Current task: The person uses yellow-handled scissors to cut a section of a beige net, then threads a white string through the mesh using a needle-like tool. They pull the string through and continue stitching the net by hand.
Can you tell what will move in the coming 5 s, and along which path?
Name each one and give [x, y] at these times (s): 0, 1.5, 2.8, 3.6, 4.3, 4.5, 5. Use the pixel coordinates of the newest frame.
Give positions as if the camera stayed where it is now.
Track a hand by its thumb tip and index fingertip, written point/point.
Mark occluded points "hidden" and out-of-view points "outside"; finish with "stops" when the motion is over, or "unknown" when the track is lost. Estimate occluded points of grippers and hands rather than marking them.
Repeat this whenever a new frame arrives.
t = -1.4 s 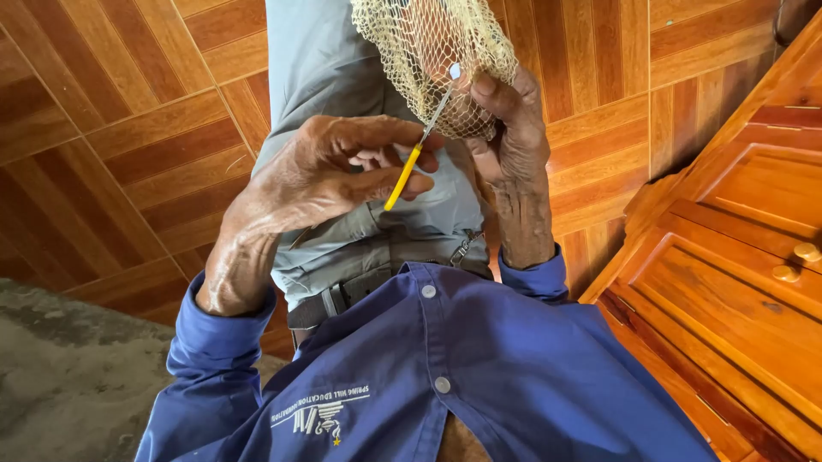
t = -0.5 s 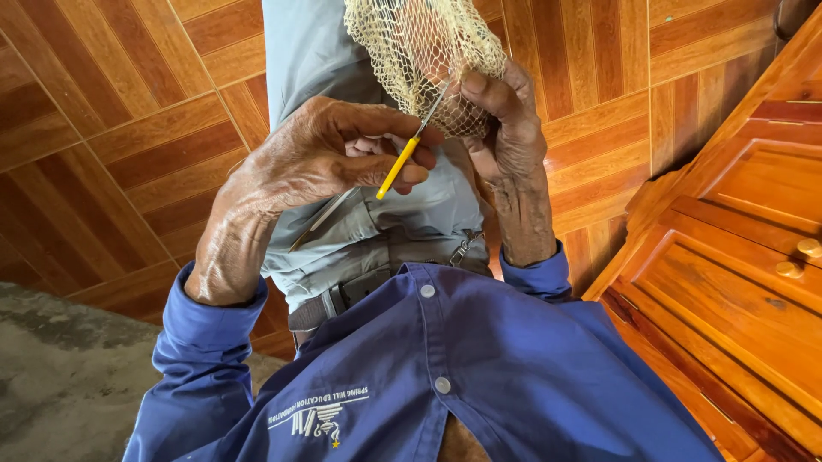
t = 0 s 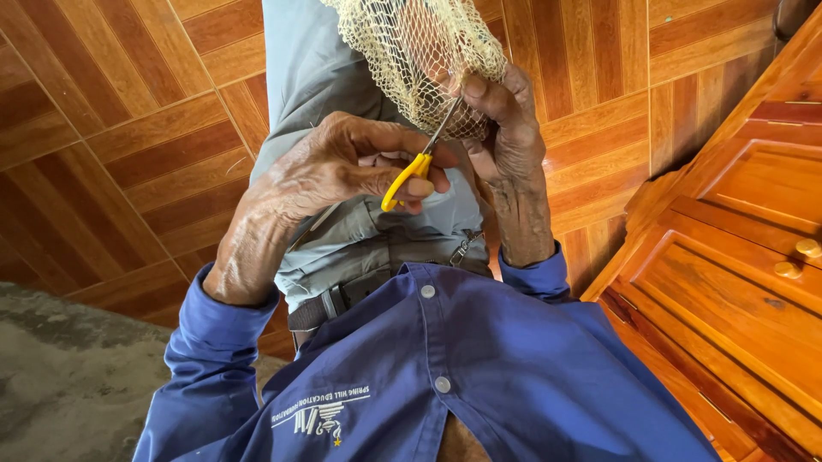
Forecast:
yellow-handled scissors: [423, 157] [419, 145] [417, 154] [411, 82] [383, 68] stops
left hand: [422, 192]/[446, 156] [424, 176]/[439, 143] [420, 194]/[435, 158] [435, 116]/[424, 59] [428, 98]/[395, 54] stops
right hand: [478, 92]/[480, 76] [471, 93]/[473, 79] [473, 101]/[485, 94] [474, 98]/[473, 83] [470, 100]/[472, 62] [486, 103]/[498, 57] [477, 95]/[488, 47]

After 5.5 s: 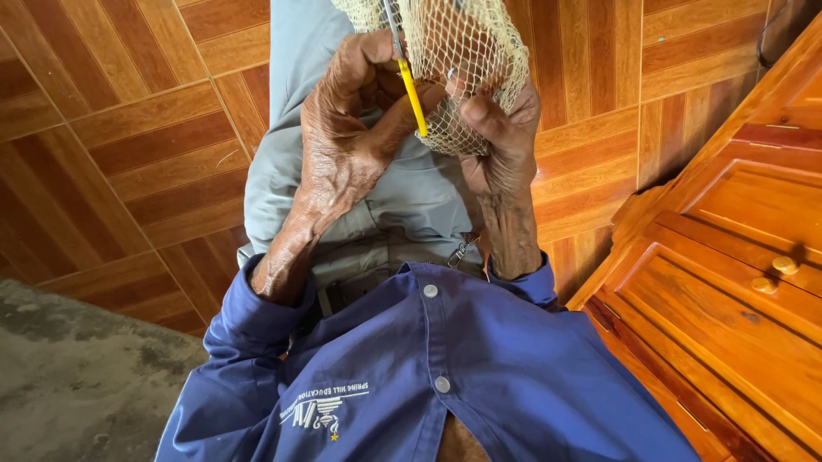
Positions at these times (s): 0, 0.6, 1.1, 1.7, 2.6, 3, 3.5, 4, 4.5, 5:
yellow-handled scissors: [405, 68] [402, 72] [393, 72] [400, 143] [414, 112] stops
beige mesh net: [459, 67] [455, 64] [453, 59] [451, 58] [448, 63] [448, 65] [444, 66] stops
left hand: [442, 101]/[419, 47] [441, 104]/[412, 56] [427, 106]/[404, 47] [394, 159]/[407, 113] [397, 122]/[411, 86] [396, 117]/[414, 82] [400, 117]/[415, 84] [395, 122]/[412, 86] [396, 119]/[413, 83] [397, 116]/[414, 79]
right hand: [471, 115]/[494, 50] [466, 105]/[496, 54] [467, 101]/[503, 42] [469, 101]/[501, 44] [460, 106]/[485, 48] [462, 108]/[487, 48] [467, 99]/[476, 54] [469, 101]/[476, 77] [467, 101]/[472, 67] [464, 100]/[472, 62]

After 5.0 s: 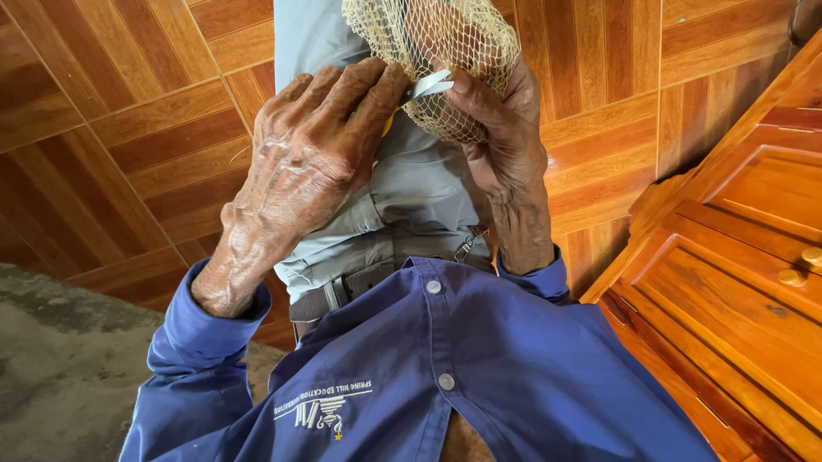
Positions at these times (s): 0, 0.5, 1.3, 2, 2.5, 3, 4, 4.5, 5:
yellow-handled scissors: [407, 98] [406, 100] [400, 110] [487, 122] [529, 145] hidden hidden [507, 155] [507, 155]
beige mesh net: [435, 56] [435, 58] [443, 60] [549, 65] [545, 70] [508, 13] outside outside outside
left hand: [389, 106]/[402, 66] [384, 114]/[401, 69] [389, 132]/[402, 80] [470, 129]/[490, 108] [519, 130]/[507, 140] [520, 137]/[528, 129] [514, 154]/[524, 151] [468, 174]/[475, 158] [463, 169]/[470, 160]
right hand: [458, 88]/[465, 47] [459, 89]/[466, 52] [462, 92]/[468, 55] [607, 48]/[608, 45] [603, 66]/[606, 54] [562, 39]/[552, 19] outside outside outside

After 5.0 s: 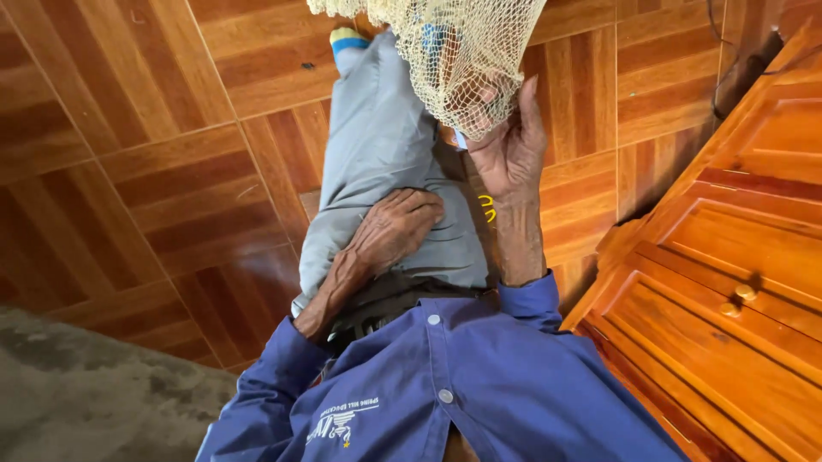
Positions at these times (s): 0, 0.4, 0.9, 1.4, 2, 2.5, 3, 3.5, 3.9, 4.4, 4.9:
beige mesh net: [465, 64] [450, 64] [428, 73] [449, 114] [444, 127] [445, 135] [439, 141] [427, 136] [432, 124] [430, 120] [432, 117]
thin metal needle: hidden hidden hidden hidden hidden hidden [340, 186] [377, 174] [387, 190] [385, 198] [381, 194]
left hand: [434, 222]/[440, 215] [436, 232]/[442, 222] [441, 369]/[467, 357] [326, 195]/[319, 207] [347, 205]/[345, 200] [339, 199]/[326, 204] [344, 195]/[341, 203] [373, 195]/[375, 181] [380, 202]/[380, 195] stops
right hand: [532, 87]/[506, 67] [520, 92]/[491, 72] [512, 97]/[471, 74] [497, 117]/[490, 100] [485, 121]/[479, 100] [485, 124]/[480, 107] [475, 132]/[469, 106] [464, 146]/[452, 121] [471, 140]/[466, 120] [473, 149]/[472, 129] [468, 136]/[470, 110]

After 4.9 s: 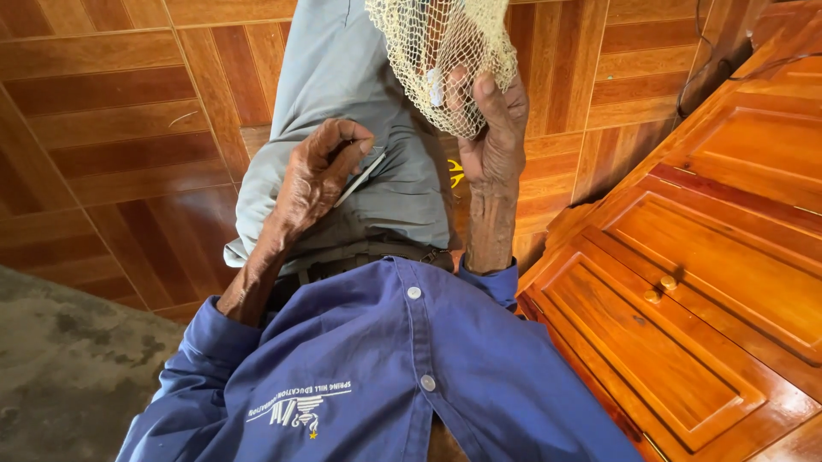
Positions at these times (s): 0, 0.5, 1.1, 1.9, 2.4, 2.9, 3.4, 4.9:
beige mesh net: [444, 59] [453, 59] [450, 63] [454, 69] [455, 69] [445, 62] [447, 67] [443, 77]
thin metal needle: [378, 146] [380, 146] [382, 144] [392, 141] [406, 142] [420, 147] [440, 148] [439, 126]
left hand: [368, 153]/[371, 144] [370, 152]/[367, 127] [369, 150]/[366, 126] [379, 148]/[370, 123] [392, 151]/[387, 129] [405, 156]/[404, 132] [424, 158]/[424, 134] [423, 137]/[419, 118]
right hand: [483, 89]/[489, 57] [485, 88]/[495, 51] [487, 88]/[497, 56] [488, 89]/[495, 56] [486, 84]/[488, 58] [463, 94]/[481, 63] [458, 101]/[487, 69] [473, 95]/[481, 65]

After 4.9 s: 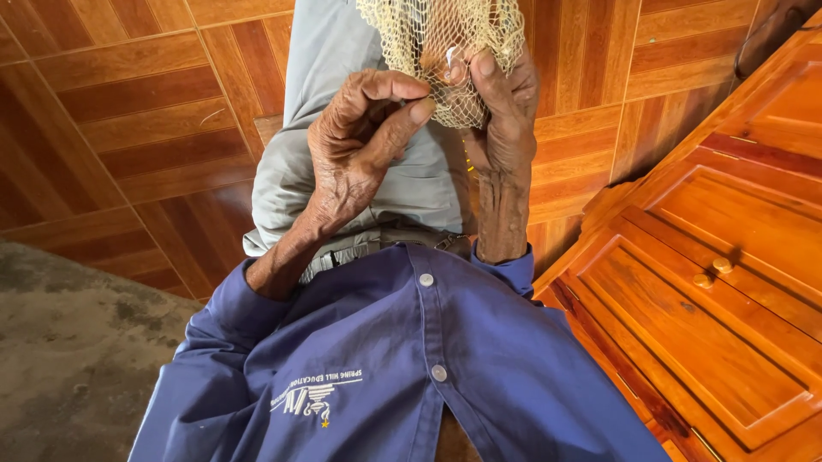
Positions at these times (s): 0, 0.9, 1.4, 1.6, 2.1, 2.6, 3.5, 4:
thin metal needle: [439, 104] [443, 90] [444, 75] [447, 75] [439, 73] [443, 65] [454, 74] [454, 80]
left hand: [424, 118]/[417, 97] [428, 104]/[418, 84] [429, 93]/[416, 73] [436, 93]/[426, 72] [424, 90]/[413, 70] [431, 83]/[417, 62] [449, 93]/[440, 73] [444, 101]/[433, 79]
right hand: [482, 69]/[491, 35] [493, 79]/[491, 53] [496, 81]/[496, 61] [491, 81]/[495, 62] [489, 80]/[486, 62] [495, 83]/[488, 65] [501, 86]/[489, 65] [487, 100]/[482, 66]

